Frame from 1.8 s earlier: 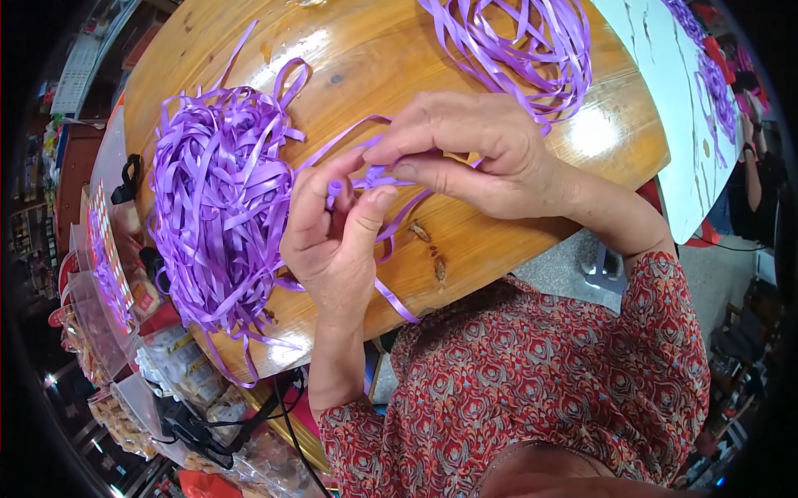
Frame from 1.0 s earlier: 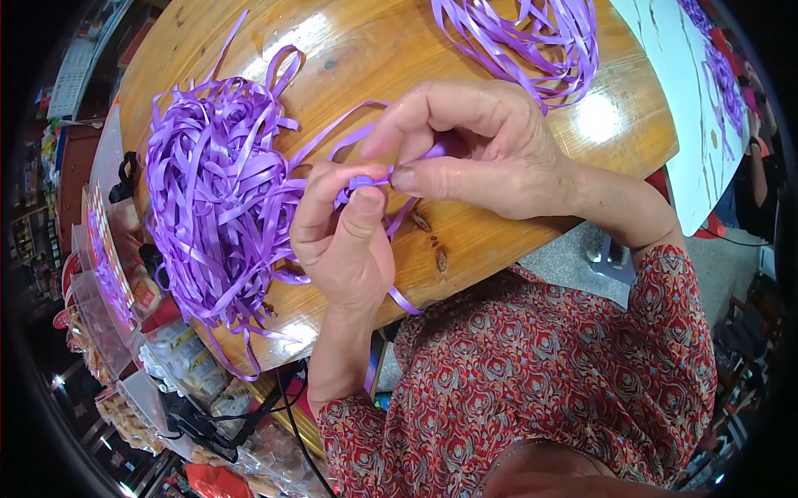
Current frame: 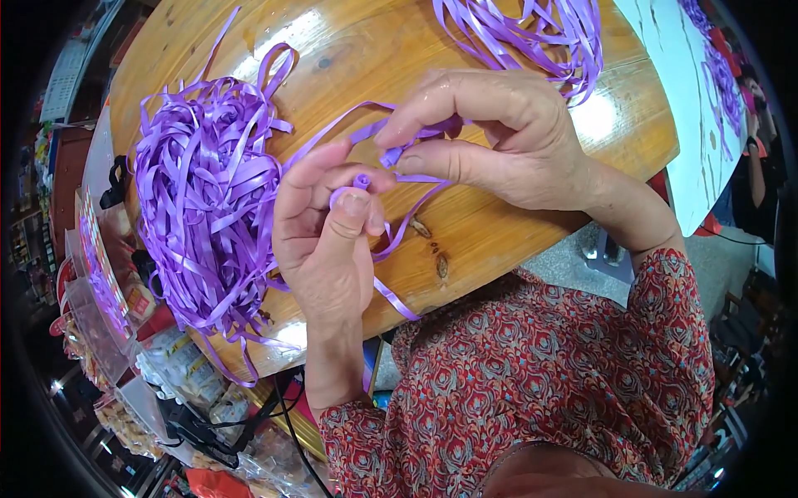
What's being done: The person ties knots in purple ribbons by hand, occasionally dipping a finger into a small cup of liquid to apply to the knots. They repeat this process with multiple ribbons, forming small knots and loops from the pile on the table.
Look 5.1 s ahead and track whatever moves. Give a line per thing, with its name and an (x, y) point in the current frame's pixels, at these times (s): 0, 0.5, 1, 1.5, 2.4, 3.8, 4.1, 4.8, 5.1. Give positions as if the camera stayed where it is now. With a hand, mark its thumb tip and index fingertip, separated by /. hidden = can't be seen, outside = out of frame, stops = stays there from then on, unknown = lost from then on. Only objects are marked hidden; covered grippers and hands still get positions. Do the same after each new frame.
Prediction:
purple satin ribbon: (389, 158) (373, 182) (380, 177) (380, 188) (388, 206) outside (620, 23) hidden hidden
purple satin ribbon: hidden hidden hidden hidden (375, 126) (375, 126) (375, 126) (317, 137) (310, 126)
left hand: (353, 192)/(342, 152) (353, 196)/(341, 169) (357, 195)/(346, 172) (367, 199)/(360, 182) (384, 212)/(371, 204) (301, 171)/(285, 143) (326, 172)/(318, 154) (488, 253)/(425, 256) (406, 201)/(369, 186)
right hand: (416, 171)/(394, 144) (406, 185)/(389, 166) (413, 182)/(394, 166) (406, 195)/(395, 171) (409, 211)/(404, 186) (511, 3)/outside unknown

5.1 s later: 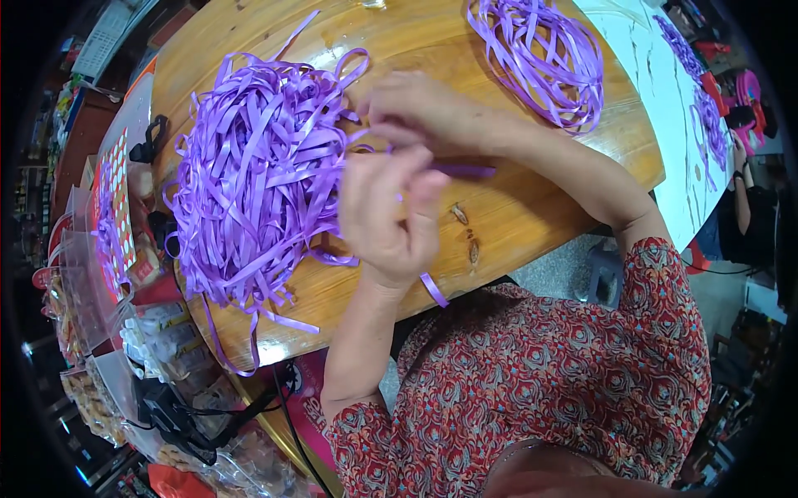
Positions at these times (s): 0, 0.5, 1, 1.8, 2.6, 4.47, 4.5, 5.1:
purple satin ribbon: (359, 134) (378, 98) (465, 120) (377, 113) (388, 109) (398, 105) (402, 105) (432, 100)
left hand: (454, 178)/(427, 165) (341, 129)/(320, 104) (356, 179)/(353, 125) (355, 124)/(342, 119) (378, 116)/(381, 108) (413, 115)/(405, 101) (413, 114)/(405, 103) (423, 110)/(429, 104)

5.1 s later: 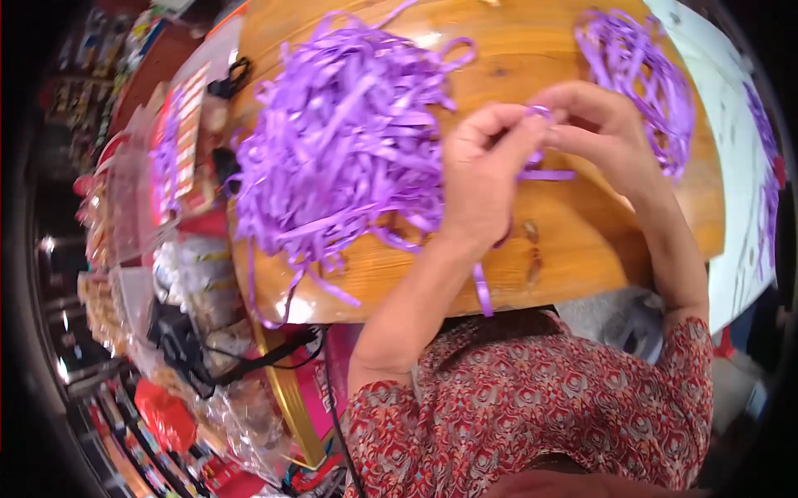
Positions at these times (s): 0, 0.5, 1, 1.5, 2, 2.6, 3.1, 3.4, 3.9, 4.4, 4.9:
purple satin ribbon: (539, 112) (519, 120) (528, 136) (520, 117) (529, 119) (525, 117) (535, 123) (534, 121) (529, 116) (537, 133) (511, 109)
left hand: (535, 120)/(541, 116) (517, 125)/(518, 117) (521, 138)/(521, 137) (513, 117)/(513, 112) (521, 127)/(520, 113) (511, 122)/(512, 110) (527, 132)/(525, 113) (522, 127)/(521, 115) (512, 117)/(515, 114) (518, 126)/(515, 122) (488, 107)/(496, 108)
right hand: (546, 135)/(534, 112) (545, 135)/(532, 106) (556, 154)/(544, 126) (546, 134)/(547, 120) (548, 117)/(538, 121) (549, 132)/(547, 116) (551, 126)/(547, 122) (546, 121)/(544, 121) (553, 104)/(541, 89) (551, 143)/(560, 130) (556, 117)/(557, 97)

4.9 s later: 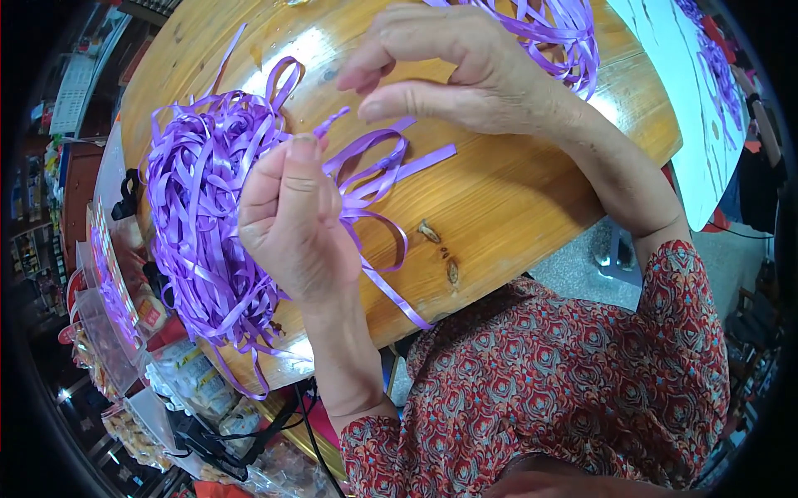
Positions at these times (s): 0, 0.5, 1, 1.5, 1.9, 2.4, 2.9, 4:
purple satin ribbon: (324, 127) (270, 143) (326, 180) (255, 202) (325, 169) (321, 94) (449, 199) (367, 106)
left hand: (295, 143)/(307, 136) (237, 185)/(262, 152) (100, 292)/(109, 269) (92, 397)/(94, 381) (199, 248)/(139, 245) (268, 158)/(271, 163) (347, 93)/(374, 93) (344, 126)/(346, 115)
right hand: (372, 108)/(365, 83) (373, 253)/(308, 213) (407, 151)/(378, 157) (413, 104)/(397, 106) (391, 142)/(378, 133) (415, 28)/(394, 18) (409, 78)/(377, 70) (396, 55)/(372, 39)

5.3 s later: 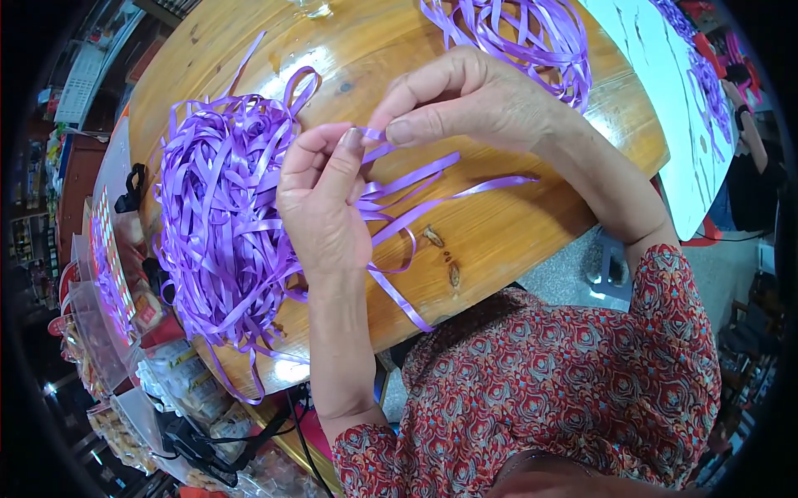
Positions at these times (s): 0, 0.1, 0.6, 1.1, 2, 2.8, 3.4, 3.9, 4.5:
purple satin ribbon: (372, 134) (366, 132) (361, 116) (373, 117) (373, 132) (389, 150) (369, 130) (357, 138) (368, 147)
left hand: (350, 140)/(344, 131) (352, 140)/(344, 131) (361, 132)/(356, 123) (373, 130)/(371, 125) (365, 145)/(361, 131) (386, 153)/(383, 146) (364, 137)/(361, 130) (352, 152)/(350, 138) (355, 148)/(352, 138)
right hand: (399, 141)/(380, 137) (394, 141)/(368, 135) (395, 127)/(371, 116) (396, 124)/(383, 101) (404, 152)/(395, 140) (421, 107)/(408, 103) (412, 123)/(396, 123) (379, 134)/(373, 139) (390, 149)/(381, 129)

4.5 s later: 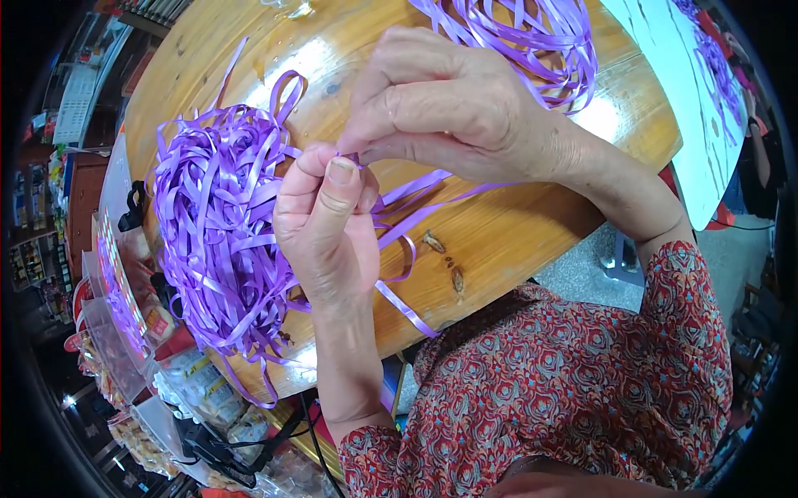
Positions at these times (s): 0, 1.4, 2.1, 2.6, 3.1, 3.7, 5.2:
purple satin ribbon: (350, 158) (358, 156) (353, 141) (361, 150) (344, 84) (338, 209) (396, 115)
left hand: (338, 160)/(335, 148) (341, 162)/(336, 150) (325, 163)/(322, 159) (333, 159)/(332, 152) (293, 190)/(283, 172) (345, 221)/(331, 188) (190, 328)/(192, 311)
right hand: (374, 159)/(361, 140) (390, 169)/(349, 141) (381, 130)/(362, 90) (404, 164)/(347, 121) outside (377, 203)/(326, 176) (685, 22)/(674, 3)

